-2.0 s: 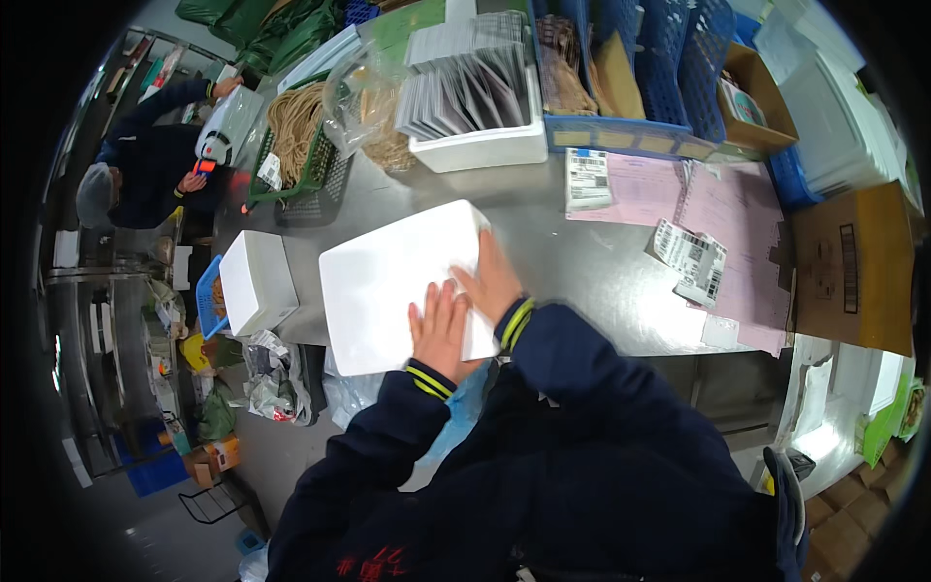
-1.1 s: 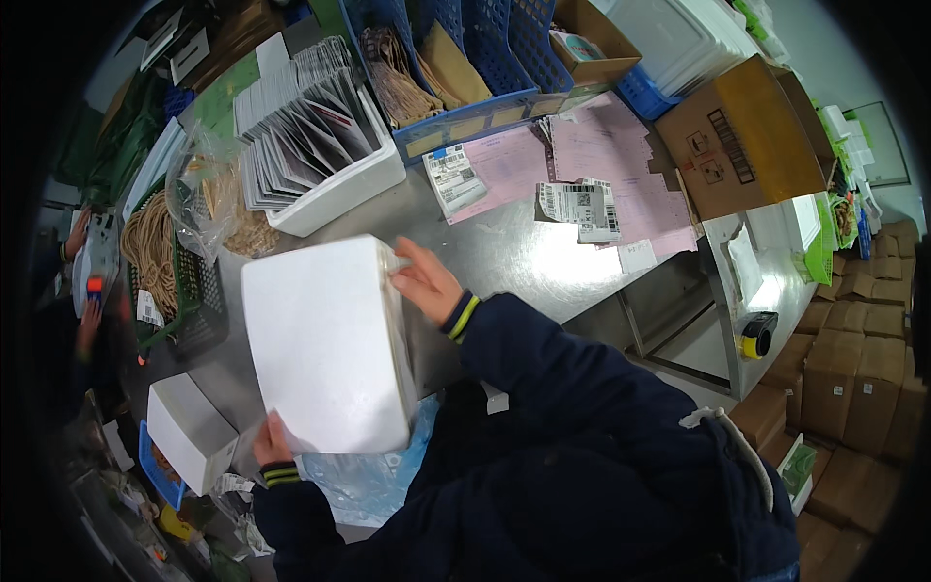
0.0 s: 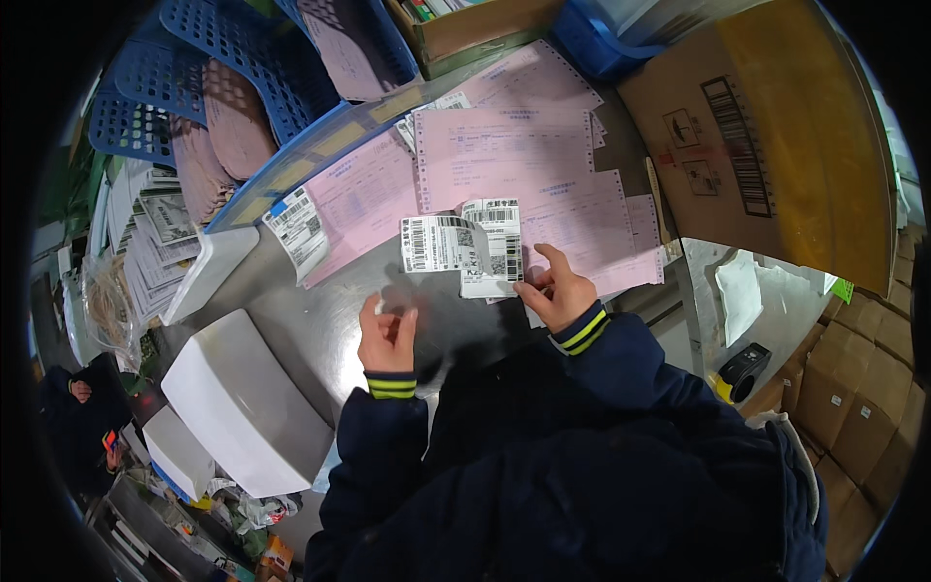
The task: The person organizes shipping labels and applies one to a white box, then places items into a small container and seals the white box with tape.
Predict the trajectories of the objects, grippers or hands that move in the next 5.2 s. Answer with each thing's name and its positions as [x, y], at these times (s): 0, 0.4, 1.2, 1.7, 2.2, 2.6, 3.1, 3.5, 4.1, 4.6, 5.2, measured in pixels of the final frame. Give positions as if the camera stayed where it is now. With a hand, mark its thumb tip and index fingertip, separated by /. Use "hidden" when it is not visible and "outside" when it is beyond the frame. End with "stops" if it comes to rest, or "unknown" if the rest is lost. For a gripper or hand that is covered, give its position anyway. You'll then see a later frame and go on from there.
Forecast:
stack of shipping labels: [493, 249] [507, 244] [525, 235] [513, 231] [517, 229] [520, 236] [525, 219] [518, 230] [516, 235] [512, 232] [505, 241]
shipping label marked K18: [439, 243] [444, 247] [435, 219] stops
left hand: [412, 320]/[382, 301] [408, 260]/[382, 230] [492, 276]/[476, 231] [493, 262]/[494, 227] [502, 248]/[502, 248] [500, 242]/[505, 254] [494, 274]/[507, 242] [516, 281]/[512, 273] [531, 289]/[518, 267] [502, 286]/[504, 261] [511, 273]/[499, 267]
right hand: [520, 289]/[540, 249] [530, 275]/[546, 231] [567, 248]/[544, 232] [563, 226]/[541, 231] [555, 240]/[550, 214] [556, 236]/[560, 230] [554, 256]/[546, 270] [548, 277]/[550, 286] [550, 274]/[540, 263] [553, 265]/[537, 246] [557, 261]/[546, 240]

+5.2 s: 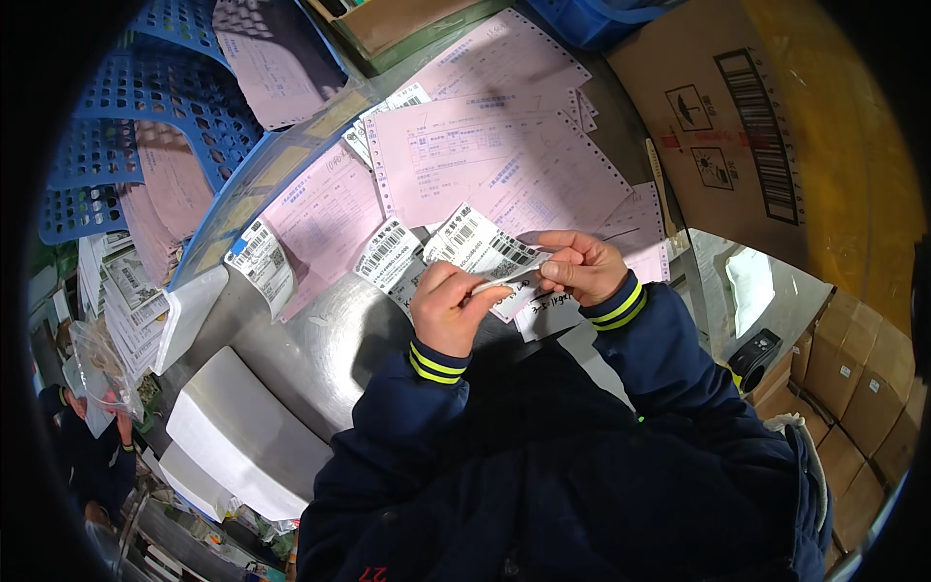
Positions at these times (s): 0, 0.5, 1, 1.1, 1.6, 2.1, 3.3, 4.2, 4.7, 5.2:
stack of shipping labels: [484, 258] [492, 264] [484, 267] [485, 267] [485, 268] [485, 269] [486, 266] [489, 264] [483, 265] [469, 237]
left hand: [496, 288]/[482, 283] [465, 259]/[464, 273] [432, 245]/[443, 250] [430, 245]/[443, 250] [434, 247]/[448, 250] [439, 248]/[450, 252] [438, 250]/[450, 255] [448, 252]/[456, 257] [441, 250]/[448, 254] [437, 246]/[447, 260]
right hand: [549, 269]/[535, 243] [528, 256]/[535, 244] [559, 287]/[550, 282] stops

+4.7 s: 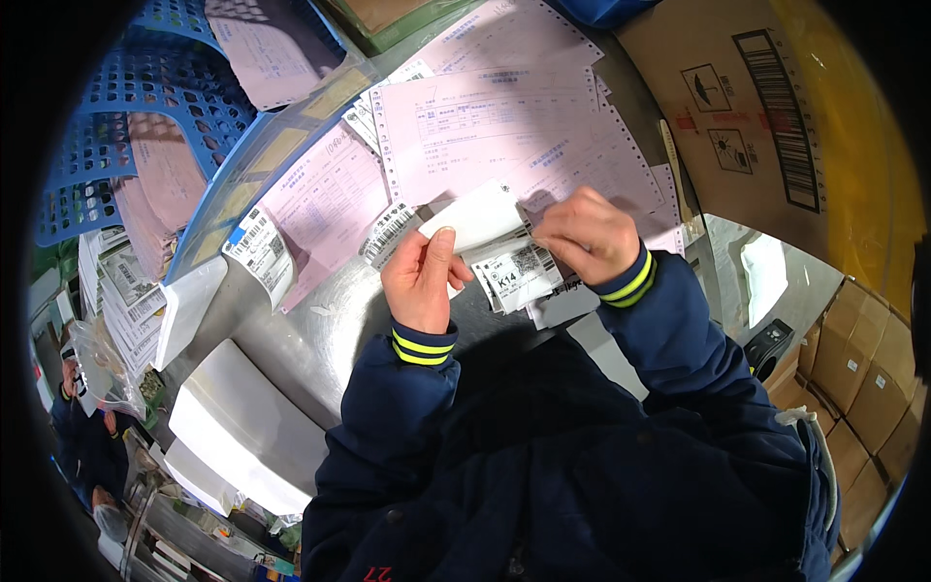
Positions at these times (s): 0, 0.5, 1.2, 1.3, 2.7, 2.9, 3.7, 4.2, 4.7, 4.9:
stack of shipping labels: [493, 249] [478, 219] [489, 226] [499, 241] [506, 235] stops
shipping label marked 7-805: hidden [510, 273] [506, 285] [518, 298] [430, 336] [375, 396] [289, 524] [310, 537] [317, 541] [318, 543]
left hand: [448, 233]/[456, 237] [444, 229]/[454, 244] [472, 253]/[471, 240] [478, 269]/[491, 241] [388, 313]/[396, 276] [325, 376]/[339, 350] [259, 527]/[264, 514] [293, 525]/[295, 513] [305, 529]/[308, 518] [308, 533]/[310, 521]
right hand: [548, 244]/[546, 235] [567, 277]/[555, 271] [533, 262]/[533, 236] [534, 267]/[530, 228] [488, 340]/[475, 318] [435, 404]/[412, 375] [321, 527]/[305, 512] [296, 524]/[290, 513] [313, 531]/[309, 528] [315, 532]/[311, 530]

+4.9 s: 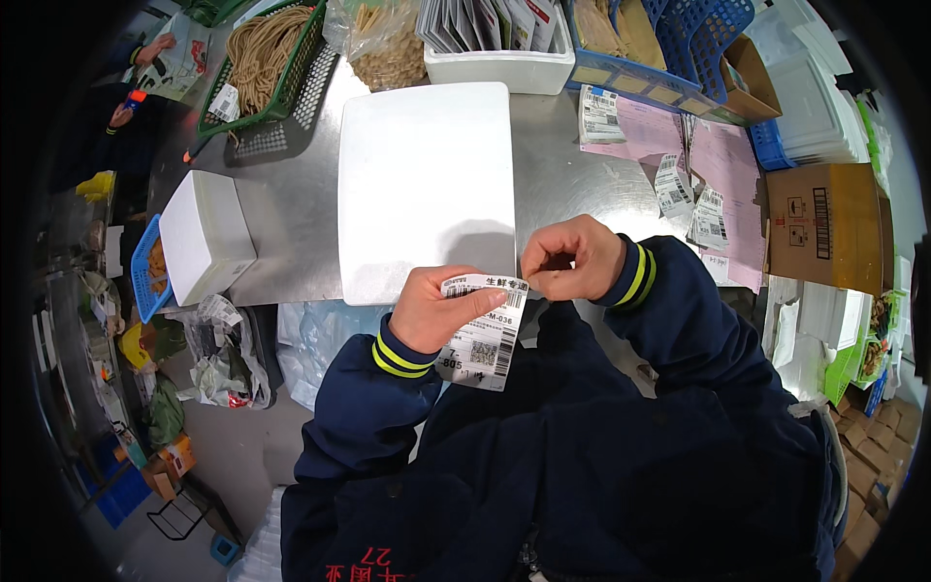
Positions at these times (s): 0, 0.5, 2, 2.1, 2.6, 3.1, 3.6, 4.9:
large white foam box: [426, 192] [426, 192] [426, 192] [426, 192] [426, 192] [426, 192] [426, 192] [186, 211]
shipping label marked 7-805: [482, 330] [465, 350] [396, 339] [398, 335] [393, 292] hidden hidden hidden
left hand: [500, 298]/[504, 291] [481, 320]/[478, 288] [393, 335]/[385, 332] [397, 328]/[389, 326] [404, 286]/[377, 280] [400, 295]/[369, 283] [385, 300]/[365, 265] [148, 297]/[140, 297]
right hand: [538, 291]/[530, 287] [514, 293]/[496, 285] [468, 250]/[466, 243] [472, 247]/[471, 241] [486, 240]/[486, 235] [485, 241]/[484, 236] [536, 188]/[528, 183] [254, 260]/[251, 258]

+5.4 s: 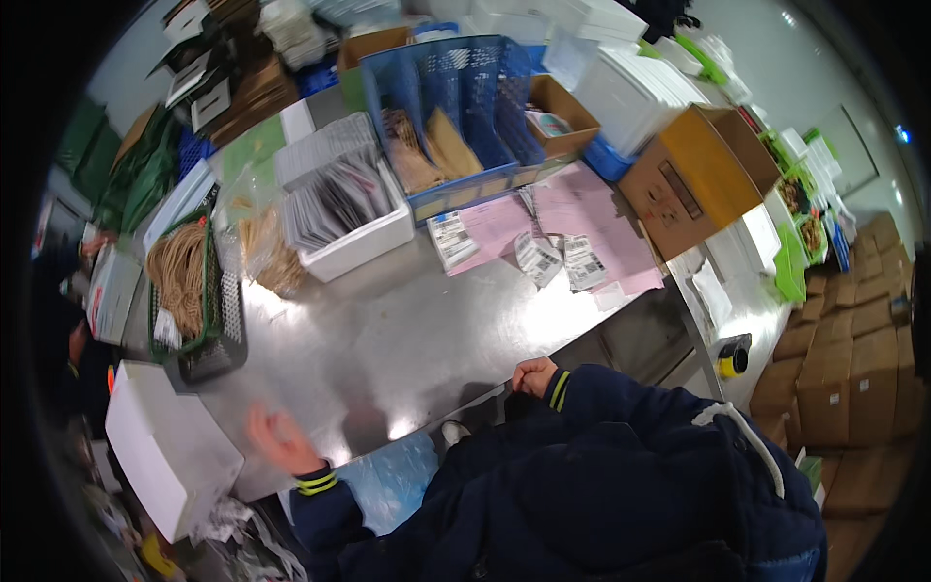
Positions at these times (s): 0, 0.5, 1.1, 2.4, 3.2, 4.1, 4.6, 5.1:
small white foam box: hidden [500, 39] [461, 66] [517, 23] [420, 342] [424, 348] stops
green leaf-pattern booklet: hidden hidden hidden hidden hidden hidden [379, 232] [419, 351]
left hand: [276, 422]/[257, 412] [506, 275]/[502, 250] [470, 345]/[414, 333] [437, 270]/[414, 257] [419, 357]/[400, 330] [435, 328]/[414, 304] [360, 257]/[332, 244] [259, 234]/[257, 232]
right hand: [519, 386]/[507, 389] [593, 223]/[586, 221] [488, 76]/[497, 81] [583, 29]/[571, 41] [472, 367]/[467, 332] [369, 206]/[384, 178] [416, 200]/[399, 197] [447, 326]/[429, 307]

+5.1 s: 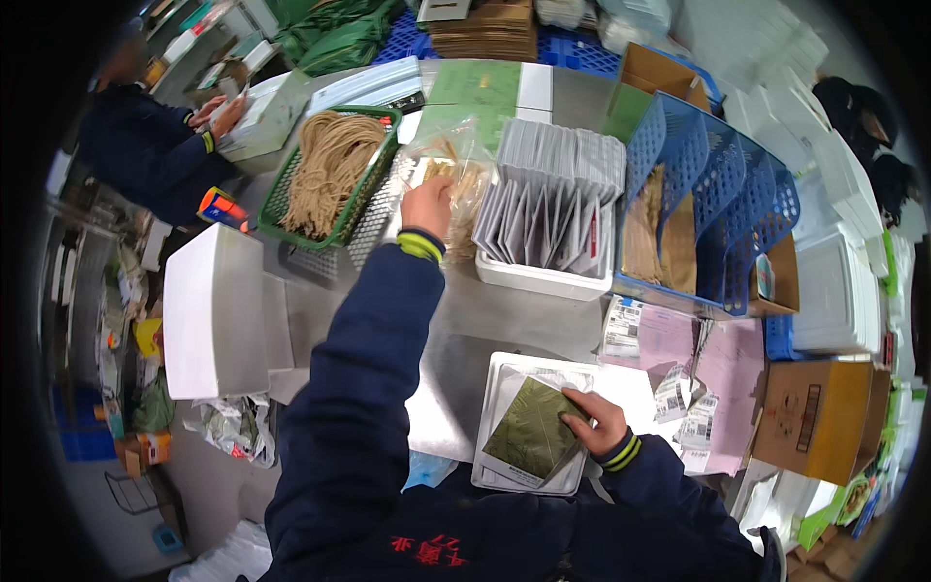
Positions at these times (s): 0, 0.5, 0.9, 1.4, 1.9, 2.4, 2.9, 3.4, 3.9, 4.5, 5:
small wooden knife: hidden hidden [523, 398] hidden hidden hidden [496, 406] stops
white foam lid: hidden hidden hidden hidden hidden hidden hidden hidden [831, 500] [817, 491] [726, 501]
left hand: [453, 193]/[450, 189] [442, 159]/[429, 160] [511, 410]/[515, 400] [518, 432]/[517, 397] [467, 401]/[467, 372] [499, 411]/[507, 384] [507, 419]/[512, 393] [533, 437]/[534, 400] [507, 425]/[513, 392] [519, 425]/[520, 395] [552, 403]/[536, 330]
right hand: [571, 420]/[570, 394] [528, 476]/[528, 419] [538, 480]/[529, 435] [652, 445]/[663, 426] [868, 414]/[871, 408] [842, 400]/[845, 396] unknown

